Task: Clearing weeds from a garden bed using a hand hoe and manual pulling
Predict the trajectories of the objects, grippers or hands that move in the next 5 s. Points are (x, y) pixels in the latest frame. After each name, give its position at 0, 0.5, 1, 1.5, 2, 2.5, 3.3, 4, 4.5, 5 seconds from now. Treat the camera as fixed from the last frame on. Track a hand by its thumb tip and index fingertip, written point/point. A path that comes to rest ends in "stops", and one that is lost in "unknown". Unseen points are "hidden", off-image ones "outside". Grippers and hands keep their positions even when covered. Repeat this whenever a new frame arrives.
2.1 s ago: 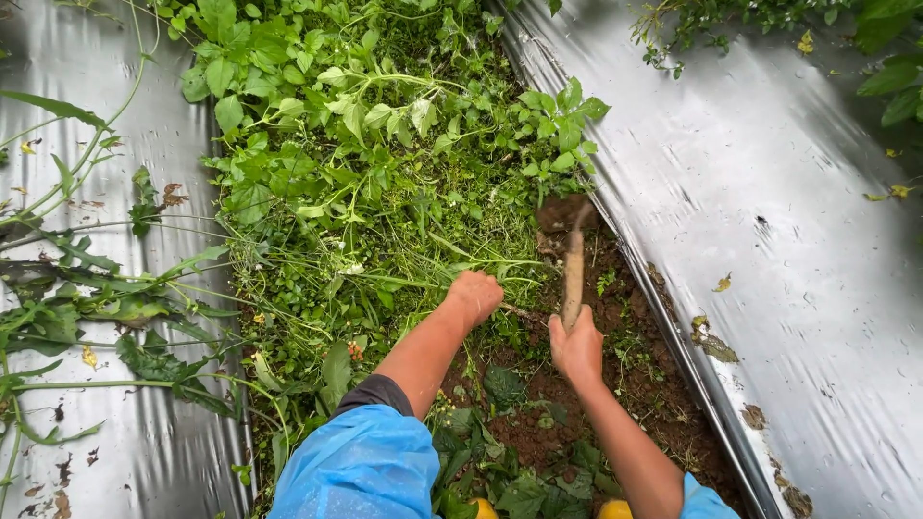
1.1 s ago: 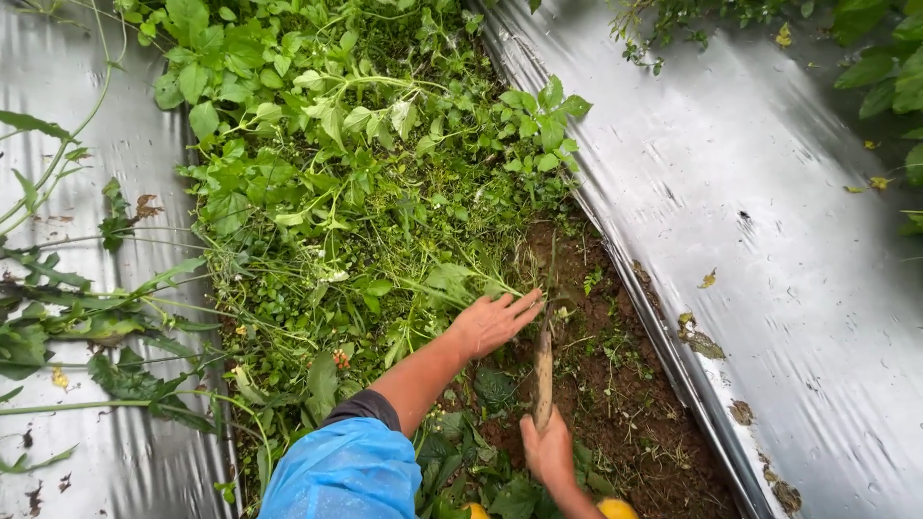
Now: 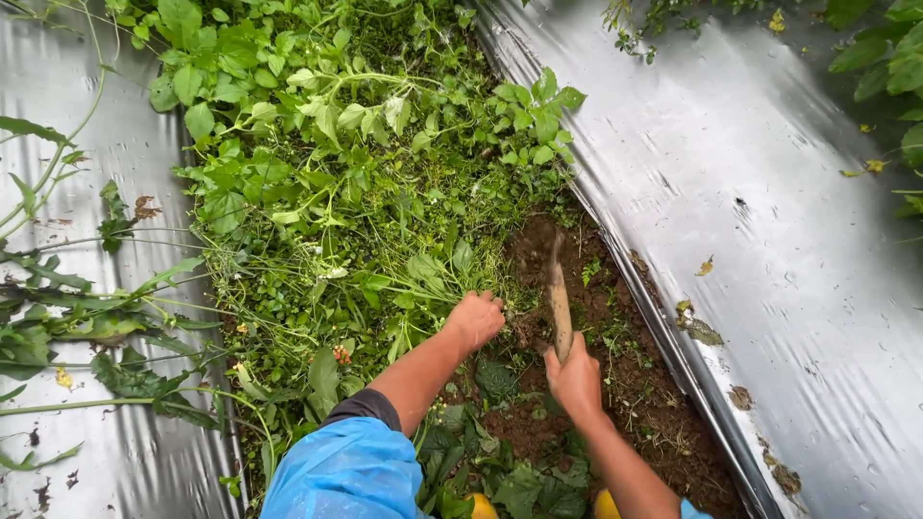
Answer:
hand hoe with wooden handle: (558, 298) (565, 353) (560, 359) (539, 414) (552, 346) (562, 340) (564, 373) (562, 413) (562, 401) (511, 422)
clump of leafy green weeds: (440, 281) (440, 283) (446, 284) (460, 301) (458, 301) (444, 303) (450, 308) (445, 322) (444, 320) (423, 322)
left hand: (474, 336)/(483, 329) (474, 342)/(480, 333) (480, 345)/(492, 334) (472, 355)/(524, 362) (464, 370)/(493, 366) (456, 369)/(485, 361) (461, 365)/(489, 366) (480, 386)/(525, 366) (472, 390)/(523, 379) (441, 379)/(493, 365)
right hand: (551, 358)/(560, 351) (546, 407)/(555, 408) (542, 413)/(547, 403) (514, 468)/(517, 470) (539, 399)/(543, 393) (544, 406)/(554, 395) (543, 425)/(549, 417) (535, 471)/(538, 466) (538, 458)/(539, 458) (485, 479)/(489, 479)

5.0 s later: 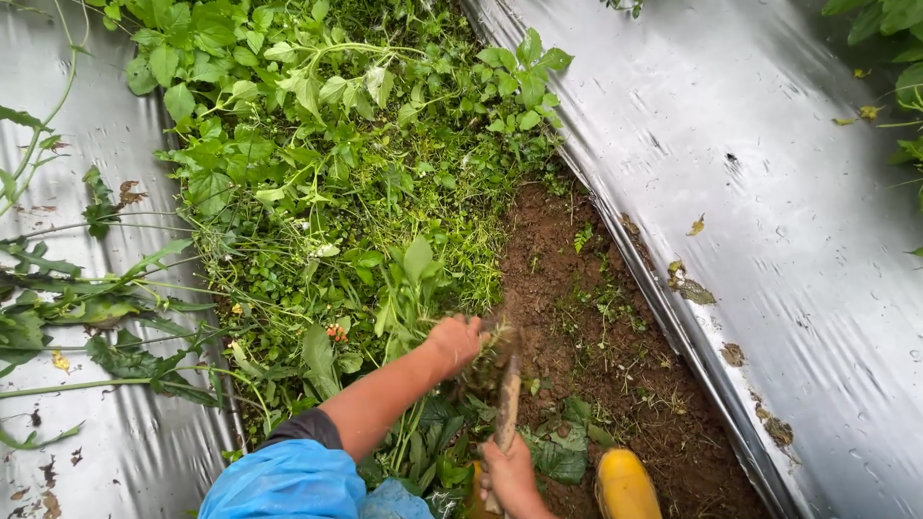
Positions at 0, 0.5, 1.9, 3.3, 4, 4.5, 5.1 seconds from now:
hand hoe with wooden handle: (509, 389) (561, 321) (515, 298) (522, 300) (508, 354) (500, 375) (493, 370)
clump of leafy green weeds: (418, 296) (410, 283) (408, 278) (409, 281) (413, 286) stops
left hand: (439, 351)/(490, 335) (414, 339)/(466, 319) (454, 329)/(473, 312) (445, 332)/(478, 303) (440, 356)/(451, 342) (434, 359)/(442, 346) (434, 356)/(437, 350)
right hand: (485, 444)/(489, 444) (526, 376)/(534, 368) (512, 349)/(514, 348) (512, 352)/(517, 340) (500, 416)/(508, 397) (487, 428)/(494, 411) (483, 425)/(490, 409)

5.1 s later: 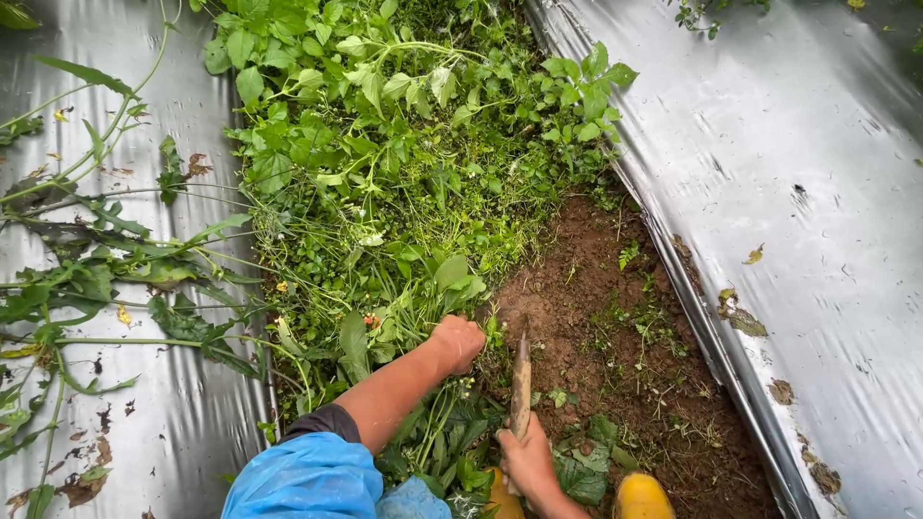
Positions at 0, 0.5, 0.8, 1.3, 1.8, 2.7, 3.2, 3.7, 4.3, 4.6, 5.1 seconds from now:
hand hoe with wooden handle: (521, 378) (577, 291) (561, 290) (560, 293) (557, 291) (537, 348) (538, 309) (535, 297) (535, 299) (548, 314) (508, 381)
clump of leafy green weeds: (448, 288) (448, 280) (449, 279) (450, 281) (450, 281) (448, 289) (444, 292) (445, 293) (447, 292) (446, 292) (449, 310)
left hand: (462, 357)/(465, 351) (466, 334)/(469, 324) (470, 330)/(470, 321) (473, 328)/(473, 324) (473, 329)/(473, 322) (458, 342)/(488, 317) (447, 342)/(479, 315) (459, 352)/(473, 328) (459, 344)/(471, 329) (460, 342)/(480, 325) (469, 362)/(495, 325)
right hand: (506, 431)/(513, 417) (541, 346)/(552, 341) (536, 338)/(544, 338) (540, 344)/(544, 343) (537, 339)/(540, 339) (522, 405)/(526, 393) (515, 363)/(520, 353) (523, 349)/(526, 348) (522, 355)/(524, 353) (544, 373)/(547, 366) (491, 444)/(498, 430)

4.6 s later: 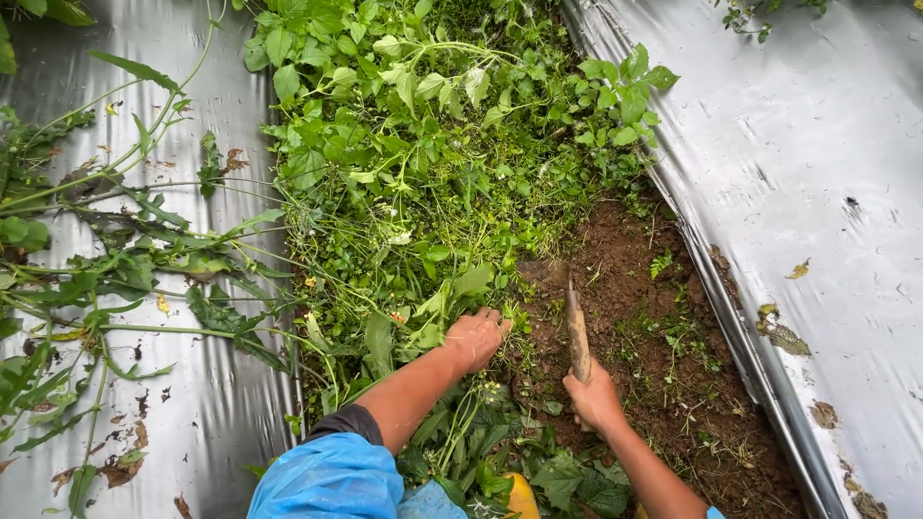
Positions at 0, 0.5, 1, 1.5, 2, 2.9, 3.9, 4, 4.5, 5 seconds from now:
hand hoe with wooden handle: (574, 320) (530, 386) (549, 363) (538, 370) (558, 321) (532, 309) (532, 311) (529, 310) (524, 324) (527, 340)
clump of leafy green weeds: (470, 293) (472, 311) (470, 309) (458, 307) (426, 313) (401, 315) stops
left hand: (482, 344)/(503, 328) (491, 364)/(518, 329) (476, 366)/(493, 348) (471, 365)/(484, 332) (458, 351)/(481, 323) (479, 339)/(459, 304) (473, 343)/(458, 304) (472, 343)/(459, 304) (464, 336)/(464, 320) (462, 342)/(472, 330)
right hand: (568, 380)/(570, 373) (511, 448)/(518, 435) (529, 425)/(533, 412) (523, 432)/(526, 423) (537, 368)/(541, 362) (525, 363)/(526, 359) (520, 354)/(524, 351) (519, 355)/(523, 352) (519, 377)/(520, 373) (521, 395)/(534, 367)

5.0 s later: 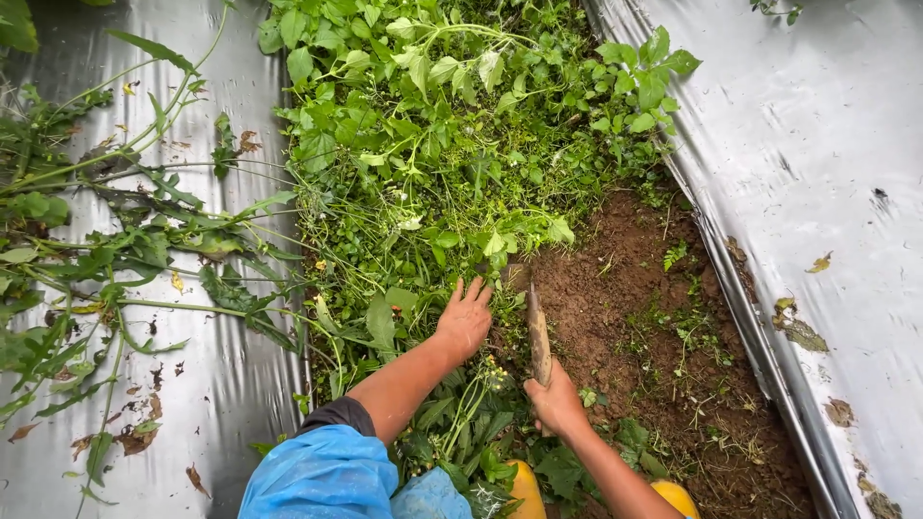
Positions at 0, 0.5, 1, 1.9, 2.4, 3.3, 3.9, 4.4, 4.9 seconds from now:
hand hoe with wooden handle: (537, 327) (570, 304) (534, 320) (536, 390) (578, 334) (537, 327) (540, 392) (578, 353) (536, 405)
clump of leafy green weeds: (412, 304) (415, 308) (417, 310) (429, 323) (429, 322) (426, 321) (437, 329) (434, 328) (423, 332)
left hand: (471, 328)/(481, 317) (479, 329)/(483, 319) (479, 331)/(482, 319) (473, 357)/(504, 337) (471, 370)/(498, 345) (494, 370)/(497, 346) (476, 390)/(515, 371) (476, 387)/(513, 366) (473, 388)/(520, 353)
right hand: (529, 382)/(543, 355) (543, 353)/(551, 344) (526, 371)/(531, 364) (521, 446)/(531, 432) (546, 389)/(557, 383) (537, 383)/(539, 379) (535, 461)/(542, 447) (557, 413)/(565, 401) (524, 472)/(528, 456)

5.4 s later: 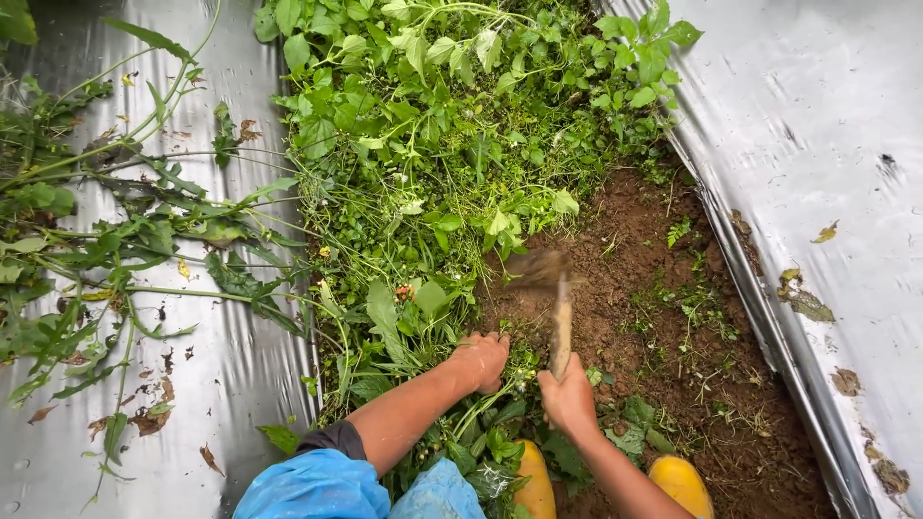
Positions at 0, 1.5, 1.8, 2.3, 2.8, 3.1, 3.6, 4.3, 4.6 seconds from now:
hand hoe with wooden handle: (561, 317) (594, 341) (556, 384) (508, 350) (516, 212) (530, 102) (523, 167) (505, 169) (480, 236)
clump of leafy green weeds: (433, 311) (433, 312) (437, 313) (402, 335) (394, 313) (385, 303) stops
left hand: (492, 382)/(507, 334) (493, 378)/(506, 336) (495, 380)/(503, 335) (451, 406)/(458, 367) (468, 381)/(471, 364) (508, 306)/(503, 297) (461, 272)/(463, 225) (453, 288)/(439, 274) (455, 288)/(440, 274)
right hand: (544, 377)/(554, 362) (569, 405)/(574, 393) (541, 446)/(548, 425) (517, 408)/(517, 384) (562, 262)/(568, 256) (556, 192)/(568, 181) (531, 232)/(543, 217) (508, 242)/(517, 235) (505, 285)/(507, 276)

